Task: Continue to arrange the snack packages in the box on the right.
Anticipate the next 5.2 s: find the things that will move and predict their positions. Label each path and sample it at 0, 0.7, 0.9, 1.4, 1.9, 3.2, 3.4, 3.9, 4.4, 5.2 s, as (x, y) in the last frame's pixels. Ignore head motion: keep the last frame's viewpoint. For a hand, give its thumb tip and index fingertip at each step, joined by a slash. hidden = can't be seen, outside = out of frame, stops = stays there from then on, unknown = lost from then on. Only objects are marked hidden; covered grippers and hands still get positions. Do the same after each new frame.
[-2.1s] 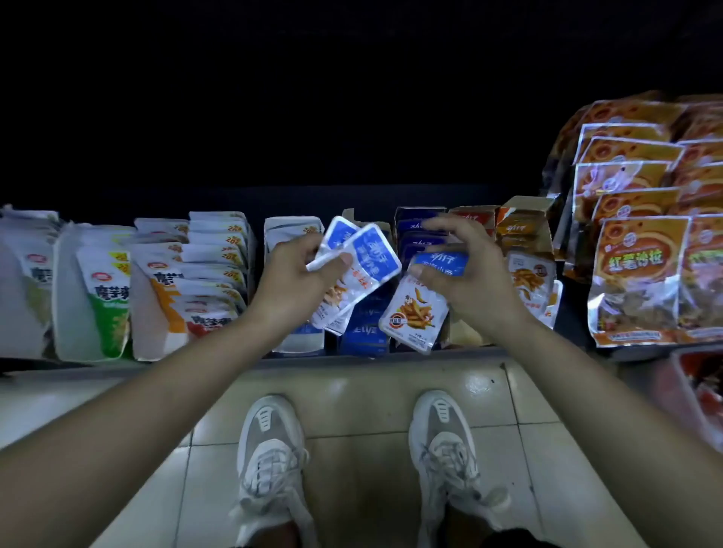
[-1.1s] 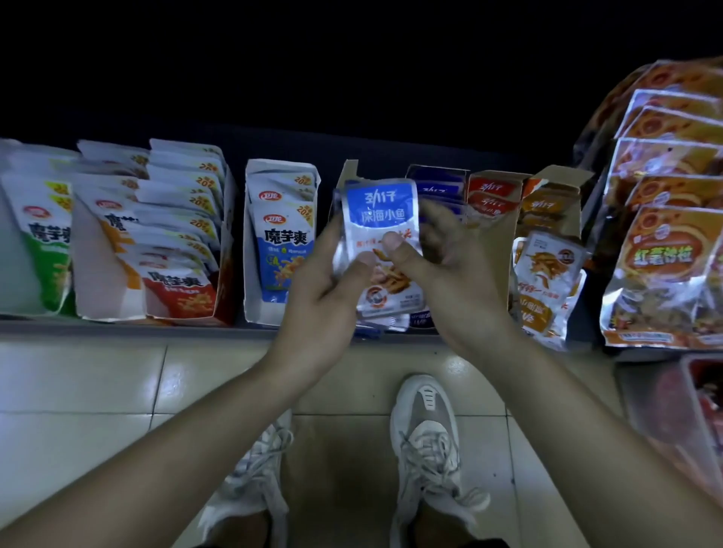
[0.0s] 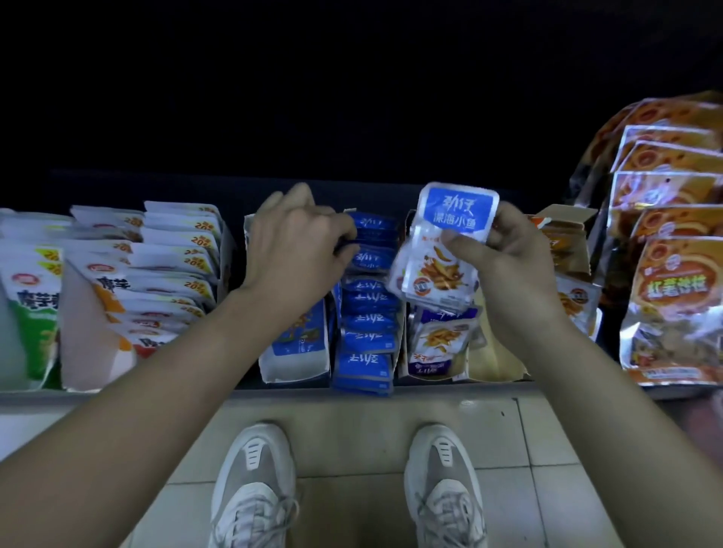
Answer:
small stack of blue-and-white snack packets: (445, 249) (378, 239) (381, 240) (375, 274) hidden hidden hidden hidden hidden hidden
blue-and-white fish snack packet: hidden hidden (331, 295) (310, 257) (360, 233) (402, 237) (376, 236) hidden hidden hidden
blue-and-white fish snack packet: hidden hidden hidden hidden hidden (334, 255) (334, 244) (301, 180) (407, 248) (369, 286)
left hand: (351, 242)/(341, 236) (353, 312)/(318, 299) (332, 312)/(324, 316) (269, 239)/(281, 228) (319, 218)/(322, 214) (329, 262)/(317, 213) (328, 245)/(323, 235) (277, 196)/(249, 163) (341, 277)/(325, 254) (348, 309)/(345, 301)
right hand: (446, 235)/(454, 214) (383, 236)/(393, 217) (378, 240)/(391, 223) (384, 280)/(388, 249) (364, 291)/(391, 215) (423, 239)/(420, 225) (403, 247)/(397, 229) (380, 256)/(383, 222) (457, 241)/(464, 227) (404, 282)/(395, 273)

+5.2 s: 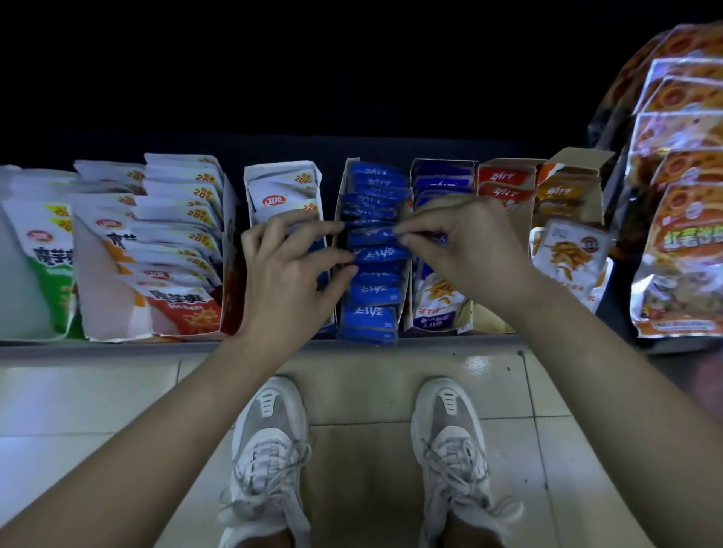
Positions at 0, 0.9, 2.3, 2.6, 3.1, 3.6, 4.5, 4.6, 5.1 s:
row of blue snack packets: (373, 277) (373, 277) (370, 267) (373, 260) (373, 260) (372, 262) (371, 259) (373, 252) (368, 253)
left hand: (352, 260)/(349, 253) (355, 261)/(351, 231) (355, 270)/(355, 261) (352, 250)/(353, 253) (355, 244)/(350, 236) (361, 244)/(352, 247) (367, 308)/(363, 290) (367, 286)/(364, 282) (358, 269)/(356, 256)
right hand: (407, 231)/(399, 222) (395, 219)/(398, 216) (391, 228)/(401, 216) (394, 222)/(400, 215) (392, 253)/(388, 232) (390, 267)/(386, 255) (391, 257)/(403, 252) (393, 254)/(402, 249) (395, 256)/(397, 244)

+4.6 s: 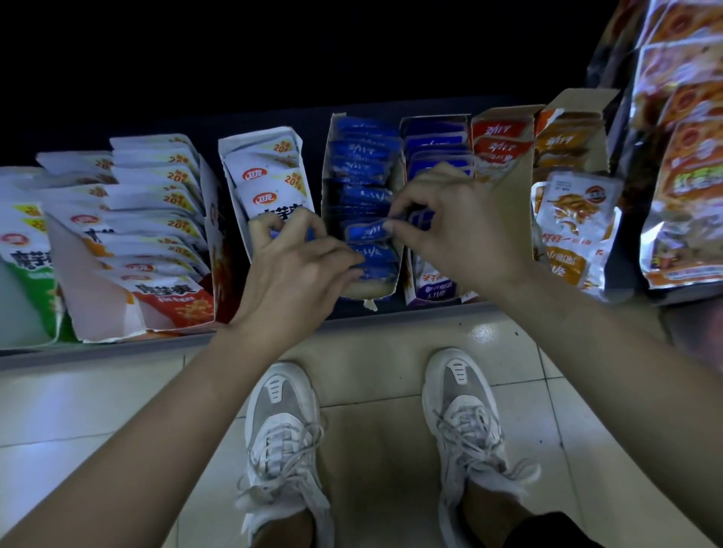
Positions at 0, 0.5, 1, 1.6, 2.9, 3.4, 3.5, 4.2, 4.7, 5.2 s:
row of blue snack packets: (366, 224) (362, 224) (362, 223) (360, 226) (360, 207) (351, 216) (350, 215) (355, 216) (357, 209) (362, 203)
left hand: (363, 259)/(360, 256) (351, 242)/(348, 228) (340, 226)/(345, 214) (328, 206)/(330, 201) (363, 250)/(337, 178) (340, 238)/(318, 186) (340, 235)/(314, 184) (351, 242)/(326, 186) (343, 237)/(339, 219) (337, 238)/(351, 227)
right hand: (388, 223)/(397, 217) (390, 225)/(391, 212) (392, 205)/(393, 205) (376, 273)/(388, 193) (374, 247)/(390, 194) (378, 286)/(396, 253) (375, 275)/(393, 251) (380, 259)/(398, 256) (404, 242)/(410, 224) (399, 196)/(393, 186)

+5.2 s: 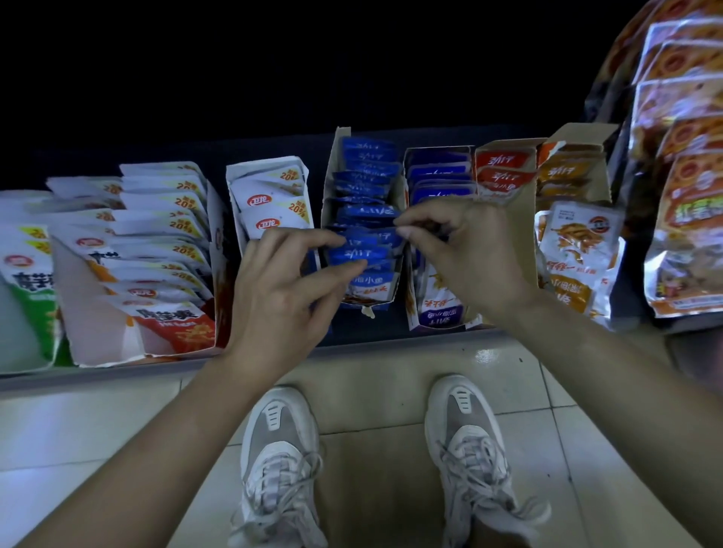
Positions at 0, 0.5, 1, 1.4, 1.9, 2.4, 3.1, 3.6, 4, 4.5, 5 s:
row of blue snack packets: (367, 232) (365, 228) (363, 236) (364, 252) (363, 254) (361, 252) (362, 246) (363, 250) (364, 248) (362, 241) (363, 242)
left hand: (341, 266)/(356, 255) (353, 277)/(338, 250) (336, 248)/(335, 243) (347, 281)/(348, 258) (345, 278)/(340, 244) (347, 256)/(343, 236) (343, 206)/(338, 211) (353, 271)/(348, 240) (338, 251)/(336, 256) (347, 201)/(344, 190) (355, 212)/(349, 167)
right hand: (403, 225)/(397, 215) (386, 256)/(382, 238) (382, 266)/(384, 251) (412, 267)/(403, 248) (392, 273)/(388, 267) (388, 235)/(391, 231) (399, 195)/(401, 185) (397, 234)/(392, 206) (391, 223)/(387, 209) (391, 171)/(394, 159) (400, 206)/(405, 185)

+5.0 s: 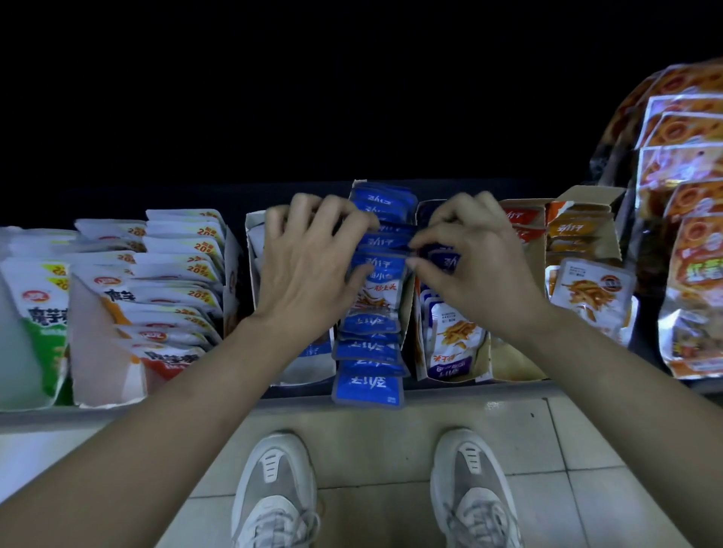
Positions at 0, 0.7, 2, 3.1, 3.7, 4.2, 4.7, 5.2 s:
left hand: (367, 261)/(364, 219) (359, 257)/(338, 244) (351, 364)/(364, 357) (359, 286)/(341, 302) (367, 354)/(355, 317) (363, 335)/(347, 303) (357, 329)/(347, 274) (361, 323)/(347, 282)
right hand: (411, 257)/(417, 237) (415, 252)/(415, 222) (394, 283)/(404, 264) (404, 305)/(410, 283) (406, 319)/(416, 281) (407, 365)/(399, 342) (408, 357)/(392, 319) (410, 355)/(405, 311)

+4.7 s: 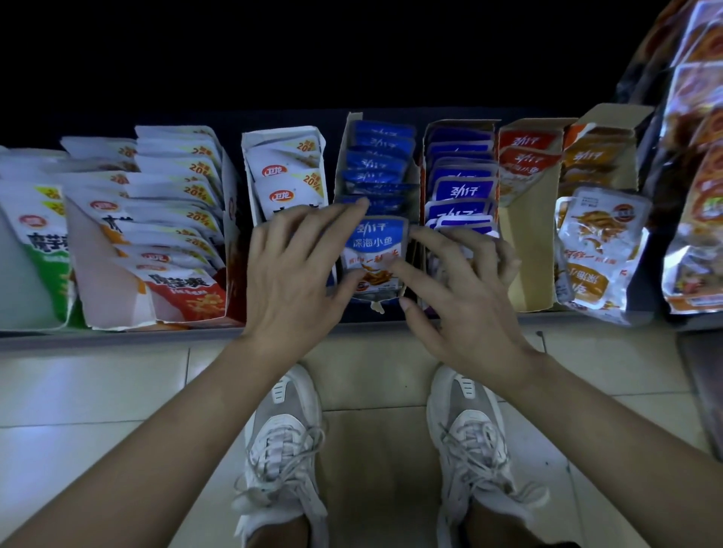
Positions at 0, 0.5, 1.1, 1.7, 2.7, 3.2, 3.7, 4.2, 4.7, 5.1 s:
left hand: (360, 258)/(350, 199) (364, 250)/(350, 207) (359, 244)/(347, 221) (358, 246)/(358, 220) (372, 260)/(366, 235) (370, 286)/(372, 285) (361, 296)/(363, 286) (371, 297)/(372, 268) (373, 281)/(364, 256) (367, 267)/(372, 244)
right hand: (410, 286)/(396, 247) (413, 284)/(409, 240) (424, 251)/(429, 215) (416, 284)/(418, 234) (408, 231)/(391, 207) (410, 205)/(409, 203) (390, 251)/(388, 218) (397, 198)/(399, 185) (400, 181)/(406, 179) (400, 188)/(404, 177)

